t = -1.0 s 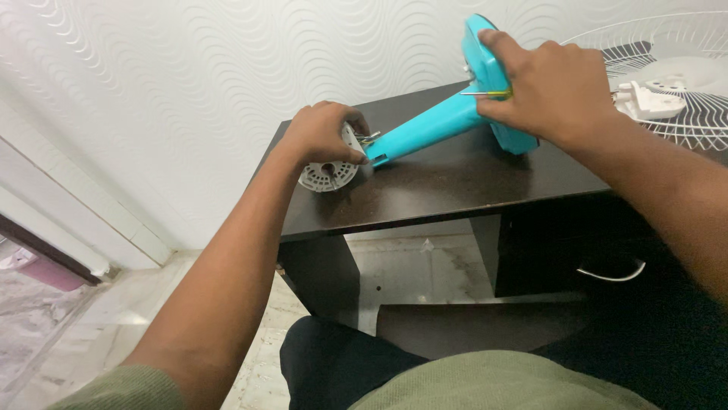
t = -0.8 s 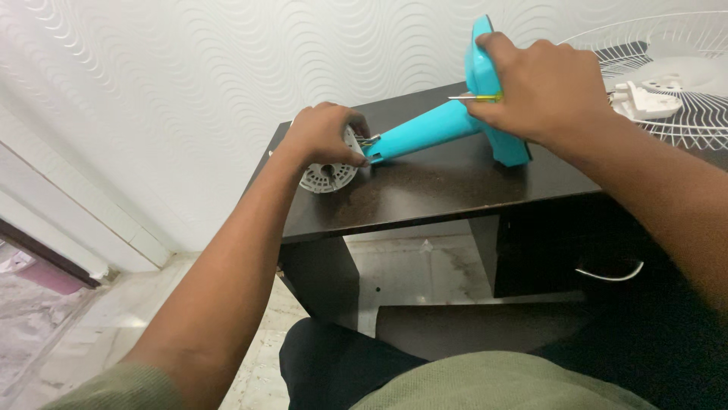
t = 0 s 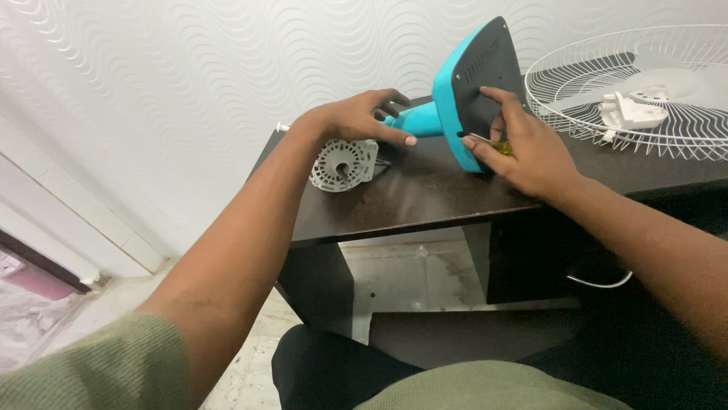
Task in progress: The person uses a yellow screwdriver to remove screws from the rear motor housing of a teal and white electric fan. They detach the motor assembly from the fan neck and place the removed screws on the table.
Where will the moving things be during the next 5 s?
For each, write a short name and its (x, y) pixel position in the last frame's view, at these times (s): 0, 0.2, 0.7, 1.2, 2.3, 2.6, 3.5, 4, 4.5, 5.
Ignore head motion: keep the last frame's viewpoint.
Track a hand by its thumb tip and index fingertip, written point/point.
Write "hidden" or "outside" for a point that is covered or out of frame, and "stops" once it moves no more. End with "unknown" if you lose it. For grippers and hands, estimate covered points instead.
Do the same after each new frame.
teal fan stand with black base plate: (469, 97) (464, 91) (453, 92) (431, 94) (433, 99) stops
yellow screwdriver: (495, 145) (483, 143) (472, 126) (511, 110) (529, 136) (529, 135) (529, 134) (532, 133) (526, 131) (525, 130)
left hand: (411, 146)/(405, 102) (428, 115)/(421, 75) (406, 98)/(416, 69) (395, 75)/(392, 65) (396, 75)/(386, 82) (395, 80)/(389, 84) (397, 80)/(384, 85) (396, 79)/(382, 79) (396, 85)/(395, 92) (393, 87)/(391, 91)
right hand: (468, 143)/(488, 91) (457, 146)/(477, 89) (476, 131)/(485, 94) (508, 113)/(514, 107) (520, 138)/(522, 129) (521, 138)/(523, 131) (517, 133)/(523, 127) (525, 137)/(530, 130) (520, 127)/(529, 133) (515, 136)/(519, 127)

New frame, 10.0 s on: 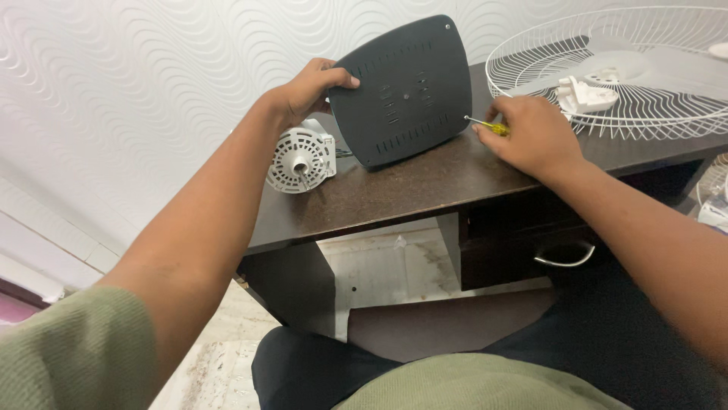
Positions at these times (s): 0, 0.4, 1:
teal fan stand with black base plate: (402, 93) (402, 93) (420, 87)
yellow screwdriver: (491, 126) (494, 123) (505, 109)
left hand: (354, 83)/(355, 84) (369, 84)/(345, 60) (397, 127)/(362, 106)
right hand: (481, 128)/(493, 121) (489, 128)/(497, 122) (498, 114)/(503, 107)

